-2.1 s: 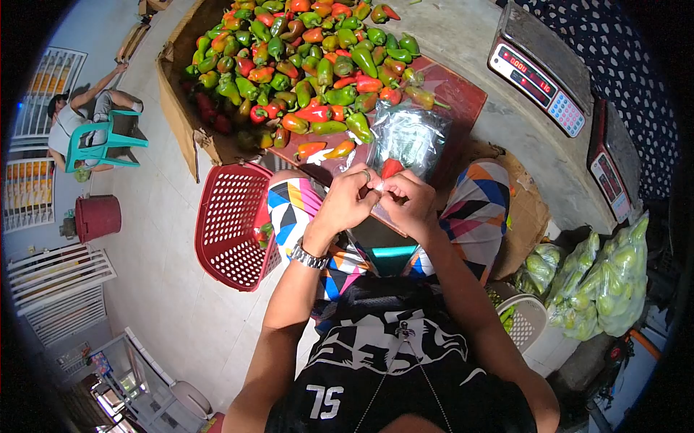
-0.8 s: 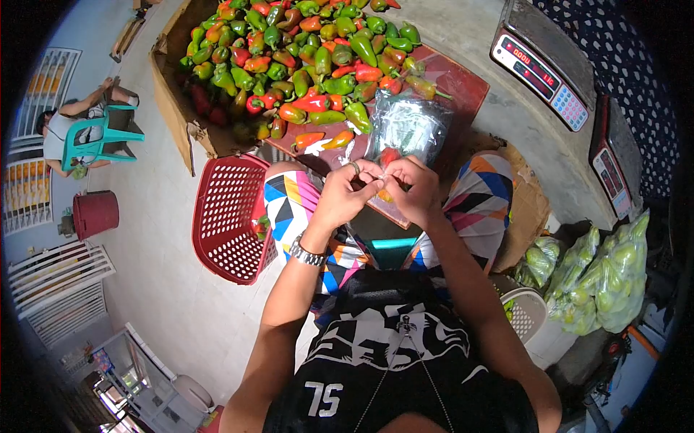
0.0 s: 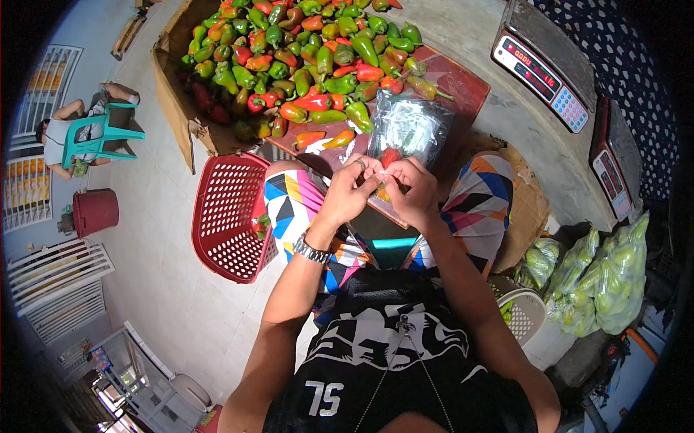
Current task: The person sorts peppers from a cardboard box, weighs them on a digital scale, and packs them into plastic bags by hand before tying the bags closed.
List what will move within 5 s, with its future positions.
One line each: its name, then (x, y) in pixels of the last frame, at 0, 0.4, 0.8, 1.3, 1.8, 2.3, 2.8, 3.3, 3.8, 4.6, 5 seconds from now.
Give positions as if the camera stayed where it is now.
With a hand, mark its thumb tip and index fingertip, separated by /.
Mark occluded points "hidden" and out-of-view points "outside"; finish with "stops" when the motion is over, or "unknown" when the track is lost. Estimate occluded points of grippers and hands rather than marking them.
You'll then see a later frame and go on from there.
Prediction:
left hand: (380, 178)/(379, 172) (379, 174)/(380, 174) (378, 183)/(382, 182) (381, 181)/(380, 172) (378, 183)/(378, 180) (379, 177)/(380, 182) (381, 188)/(384, 188) (378, 186)/(385, 187) (372, 181)/(375, 182) (376, 175)/(373, 160) (373, 170)/(371, 170)
right hand: (386, 177)/(390, 172) (388, 178)/(393, 174) (389, 190)/(394, 183) (388, 184)/(393, 178) (388, 184)/(393, 177) (384, 193)/(389, 187) (386, 192)/(393, 191) (385, 185)/(396, 186) (373, 182)/(378, 179) (379, 175)/(383, 170) (382, 174)/(386, 170)

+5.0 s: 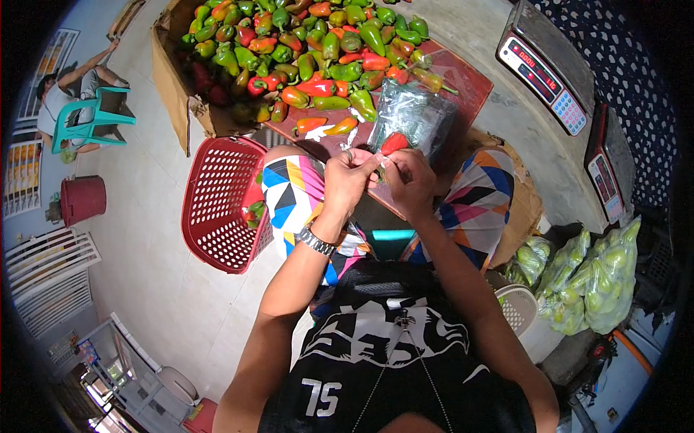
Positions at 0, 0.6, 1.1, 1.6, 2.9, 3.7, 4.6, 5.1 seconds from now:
left hand: (378, 158)/(375, 158) (377, 156)/(379, 157) (378, 163)/(379, 160) (383, 165)/(382, 155) (381, 162)/(377, 161) (385, 169)/(386, 163) stops
right hand: (388, 162)/(392, 159) (389, 163)/(392, 157) (388, 167)/(391, 161) (388, 163)/(394, 158) (392, 168)/(392, 163) (395, 167)/(394, 168) (398, 168)/(402, 166) (395, 177)/(398, 172)

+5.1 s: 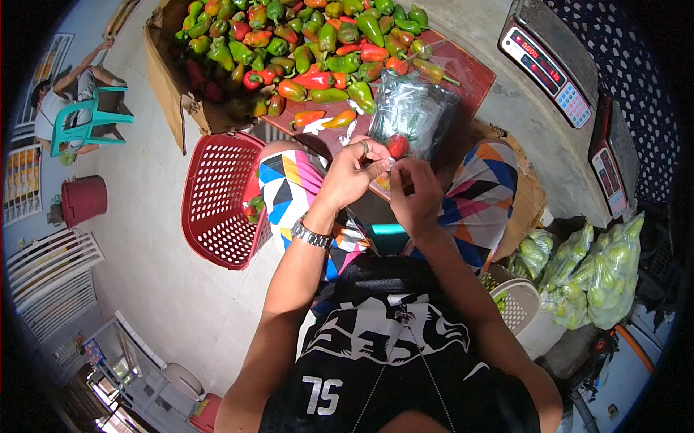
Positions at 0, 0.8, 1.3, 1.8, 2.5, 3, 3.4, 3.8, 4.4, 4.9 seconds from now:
small clear bag of peppers: (393, 161) (393, 163) (392, 167) (397, 172) (388, 183) (381, 177) (320, 183) (213, 201) (258, 203) (252, 201)
left hand: (387, 164)/(387, 161) (384, 163)/(387, 162) (386, 167)/(392, 156) (392, 170)/(395, 160) (394, 167)/(397, 153) (400, 183)/(399, 146) (342, 187)/(328, 150) (208, 210)/(204, 189) (256, 192)/(264, 190) (234, 195)/(240, 190)
right hand: (396, 171)/(398, 166) (390, 172)/(397, 167) (392, 159)/(392, 162) (402, 159)/(405, 161) (402, 159)/(410, 158) (392, 150)/(402, 148) (406, 106)/(410, 106) (413, 129)/(414, 135) (427, 139)/(431, 145) (430, 126)/(434, 125)

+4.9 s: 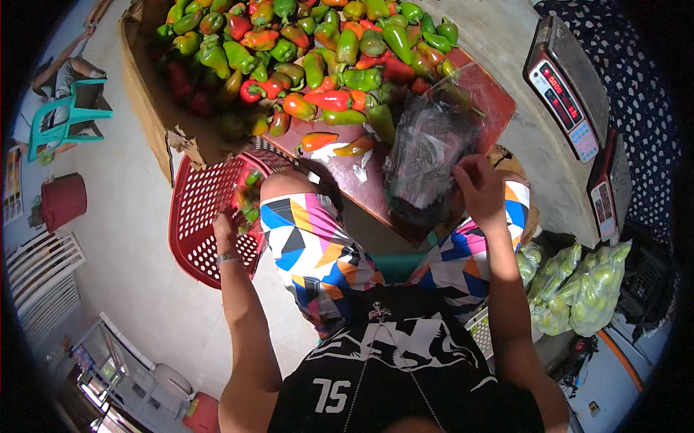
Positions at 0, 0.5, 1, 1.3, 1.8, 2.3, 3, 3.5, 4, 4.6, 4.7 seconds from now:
empty clear plastic bag: hidden hidden (417, 152) (410, 179) (392, 188) (393, 202) (405, 222) (484, 293) (472, 259) (487, 255) (491, 271)
left hand: (225, 209)/(231, 203) (348, 199)/(343, 189) (393, 146)/(391, 154) (374, 166)/(372, 163) (369, 180)/(371, 182) (366, 190)/(367, 190) (408, 233)/(378, 205) (433, 271)/(443, 253) (449, 213)/(443, 211) (413, 205)/(418, 200) (449, 215)/(444, 207)
right hand: (458, 169)/(461, 167) (462, 200)/(467, 194) (459, 203)/(464, 198) (442, 199)/(432, 195) (436, 210)/(426, 207) (388, 238)/(424, 210) (436, 229)/(447, 232) (547, 269)/(546, 240) (548, 187)/(527, 195) (573, 218)/(549, 227) (580, 230)/(553, 239)

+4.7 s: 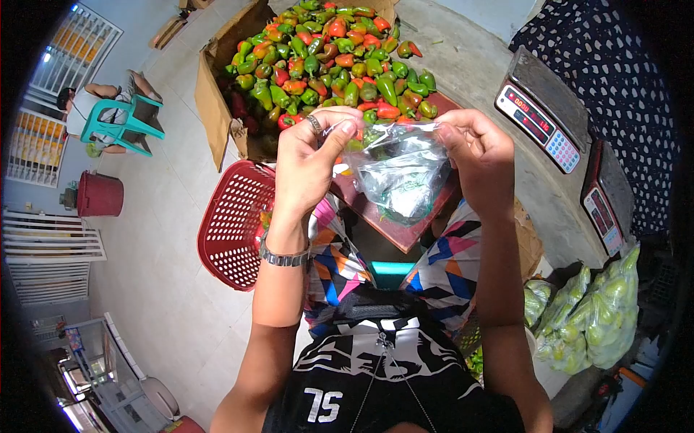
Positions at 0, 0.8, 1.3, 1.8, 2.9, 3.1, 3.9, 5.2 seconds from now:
empty clear plastic bag: (398, 162) (396, 153) (395, 161) (396, 163) (386, 175) (384, 180) (408, 205) (402, 214)
left hand: (354, 120)/(359, 126) (347, 127)/(351, 139) (355, 128)/(359, 134) (348, 135)/(348, 136) (339, 140)/(343, 143) (334, 150)/(329, 142) (405, 204)/(404, 187) (401, 196)/(390, 195)
right hand: (444, 116)/(440, 137) (444, 125)/(442, 145) (439, 125)/(432, 135) (436, 132)/(438, 145) (433, 142)/(430, 162) (436, 147)/(433, 166) (415, 194)/(422, 193) (414, 192)/(416, 185)

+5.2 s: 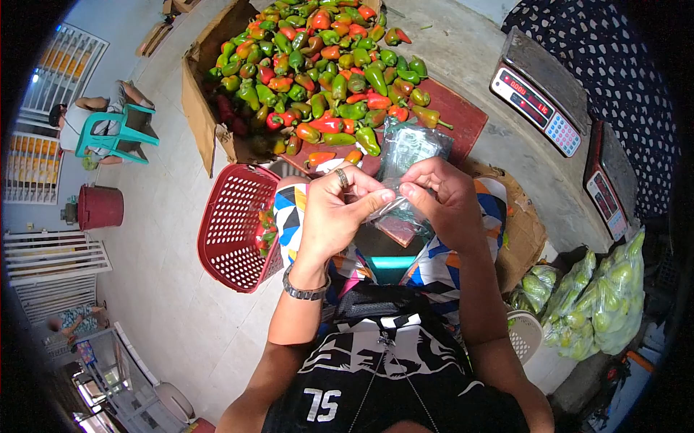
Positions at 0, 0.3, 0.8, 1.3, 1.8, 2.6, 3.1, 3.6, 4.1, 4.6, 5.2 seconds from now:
empty clear plastic bag: (394, 213) (393, 217) (389, 224) (388, 225) (387, 229) (387, 231) (387, 234) (392, 231) (387, 238) stops
left hand: (391, 194)/(380, 194) (393, 199)/(375, 201) (395, 206)/(380, 200) (385, 204)/(375, 202) (391, 204)/(381, 201) (393, 210)/(382, 206) (390, 216)/(381, 210) (383, 211)/(376, 211) (387, 209)/(369, 218) (389, 209)/(379, 209) (391, 212)/(386, 190)
right hand: (405, 189)/(407, 181) (401, 194)/(403, 174) (395, 197)/(394, 193) (404, 199)/(404, 171) (407, 196)/(401, 183) (409, 200)/(398, 188) (407, 203)/(402, 194) (412, 199)/(420, 199) (396, 207)/(399, 212) (399, 203)/(401, 206) (404, 206)/(404, 206)

